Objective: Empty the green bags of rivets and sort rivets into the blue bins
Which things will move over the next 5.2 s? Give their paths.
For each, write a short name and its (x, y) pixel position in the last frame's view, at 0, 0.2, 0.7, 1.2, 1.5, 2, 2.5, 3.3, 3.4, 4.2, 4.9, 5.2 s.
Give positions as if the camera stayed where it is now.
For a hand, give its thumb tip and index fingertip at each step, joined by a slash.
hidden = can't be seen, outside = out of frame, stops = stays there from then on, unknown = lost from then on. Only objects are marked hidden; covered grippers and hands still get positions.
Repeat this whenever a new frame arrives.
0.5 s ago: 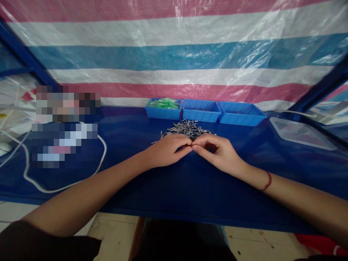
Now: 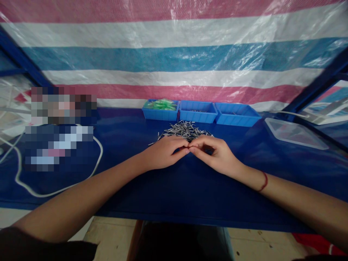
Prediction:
left hand: (190, 151)/(187, 155) (190, 151)/(187, 155) (191, 152)/(187, 156) (190, 152)/(186, 157) (190, 152)/(186, 156) (189, 144)/(187, 144) (184, 142)/(185, 142) (182, 145)/(183, 149) (183, 145)/(183, 149) (182, 147)/(184, 144) (182, 146)/(183, 146) (182, 143)/(182, 144)
right hand: (192, 150)/(189, 149) (192, 148)/(190, 148) (192, 149)/(190, 148) (191, 148)/(189, 148) (192, 147)/(189, 148) (193, 142)/(191, 144) (239, 103)/(230, 116) (225, 112)/(220, 123) (224, 113)/(220, 124) (205, 130)/(206, 137) (203, 135)/(203, 141) (201, 136)/(202, 144)

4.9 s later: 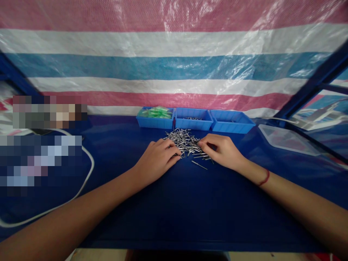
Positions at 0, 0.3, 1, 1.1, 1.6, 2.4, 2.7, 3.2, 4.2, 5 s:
silver rivet: hidden (196, 147) (189, 151) (189, 150) (190, 153) (188, 149) (226, 114) hidden hidden hidden
silver rivet: (200, 165) (200, 165) (200, 165) (200, 165) (200, 165) (200, 165) (200, 165) (200, 165) (194, 155) (186, 151)
left hand: (179, 158)/(180, 157) (179, 154)/(178, 155) (188, 153)/(188, 150) (186, 152)/(187, 152) (190, 158)/(192, 160) (185, 153)/(185, 151) (183, 155)/(186, 154) (177, 157)/(176, 153) (183, 151)/(184, 157) (187, 154)/(186, 155)
right hand: (200, 145)/(200, 151) (198, 147)/(199, 154) (191, 156)/(188, 158) (193, 154)/(189, 155) (193, 154)/(193, 156) (192, 150)/(191, 153) (224, 118)/(225, 125) (210, 128)/(210, 138) (194, 159)/(193, 158) (196, 153)/(192, 154)

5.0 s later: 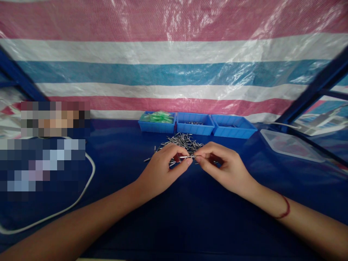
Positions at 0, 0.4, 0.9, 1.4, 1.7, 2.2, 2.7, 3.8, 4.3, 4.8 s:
silver rivet: hidden hidden hidden (199, 163) (194, 166) (193, 160) (192, 164) (230, 123) hidden hidden
left hand: (189, 160)/(189, 160) (188, 160)/(187, 157) (192, 170)/(198, 164) (193, 170)/(194, 171) (189, 166)/(190, 168) (196, 171)/(196, 165) (196, 167)/(195, 172) (181, 155)/(184, 148) (177, 166)/(172, 162) (180, 164)/(176, 166)
right hand: (198, 159)/(195, 159) (199, 154)/(197, 158) (236, 117)/(231, 126) (203, 165)/(201, 166) (199, 166)/(196, 169) (198, 159)/(196, 164) (196, 162)/(194, 164) (232, 121)/(230, 128) (211, 133)/(211, 145) (192, 168)/(191, 169)

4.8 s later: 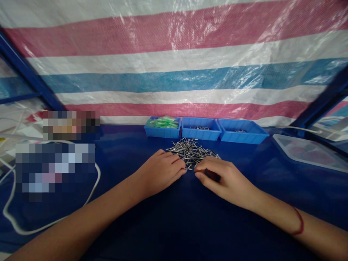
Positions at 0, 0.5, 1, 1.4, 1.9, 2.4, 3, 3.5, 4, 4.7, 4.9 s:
silver rivet: (194, 171) (196, 170) (196, 169) (195, 164) (232, 126) hidden hidden hidden hidden hidden hidden
silver rivet: hidden hidden hidden hidden hidden hidden (197, 162) (198, 166) (191, 162) (235, 131) hidden
left hand: (185, 171)/(181, 173) (197, 173)/(197, 172) (195, 169)/(197, 171) (191, 165)/(194, 164) (189, 165)/(192, 160) (186, 168)/(187, 170) (192, 164)/(193, 166) (197, 169)/(198, 170) (193, 166)/(192, 164) (186, 169)/(188, 165) (187, 171)/(187, 170)
right hand: (198, 176)/(197, 177) (199, 173)/(196, 173) (196, 176)/(193, 179) (199, 167)/(196, 168) (235, 127)/(234, 130) (217, 145)/(215, 145) (199, 164)/(197, 164) (199, 165)/(197, 165) (198, 167)/(195, 168) (237, 126)/(235, 137) (226, 131)/(223, 144)

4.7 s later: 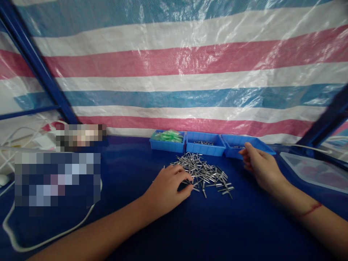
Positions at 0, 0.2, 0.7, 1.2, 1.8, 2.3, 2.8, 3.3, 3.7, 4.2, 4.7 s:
silver rivet: hidden hidden (205, 180) (201, 177) (203, 180) (202, 181) (200, 168) hidden hidden hidden hidden
silver rivet: hidden hidden hidden hidden hidden hidden hidden hidden (208, 178) (202, 182) (203, 183)
left hand: (191, 186)/(193, 182) (193, 188)/(192, 188) (197, 186)/(193, 186) (195, 177)/(195, 181) (202, 184)/(203, 188) (201, 185)/(200, 185) (195, 179)/(193, 164) (187, 183)/(188, 181) (190, 182)/(190, 184) (199, 183)/(200, 186) (202, 186)/(202, 187)
right hand: (243, 143)/(240, 154) (232, 148)/(229, 161) (205, 183)/(218, 199) (204, 182)/(204, 172) (205, 182)/(204, 184) (205, 182)/(202, 183) (210, 172)/(209, 178) (245, 142)/(240, 150) (211, 173)/(213, 187) (206, 185)/(203, 184) (206, 185)/(205, 186)

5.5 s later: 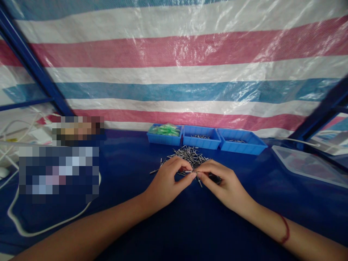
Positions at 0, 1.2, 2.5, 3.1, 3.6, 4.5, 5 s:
silver rivet: hidden hidden (194, 173) (197, 169) (207, 154) hidden hidden
left hand: (193, 173)/(191, 174) (186, 177)/(185, 177) (193, 173)/(195, 173) (190, 170)/(193, 170) (188, 171)/(191, 171) (193, 174)/(194, 177) (195, 180)/(197, 179)
right hand: (199, 175)/(195, 176) (217, 148)/(216, 158) (196, 178)/(191, 179) (201, 172)/(200, 173) (217, 156)/(218, 161) (199, 178)/(196, 178) (199, 176)/(197, 176)

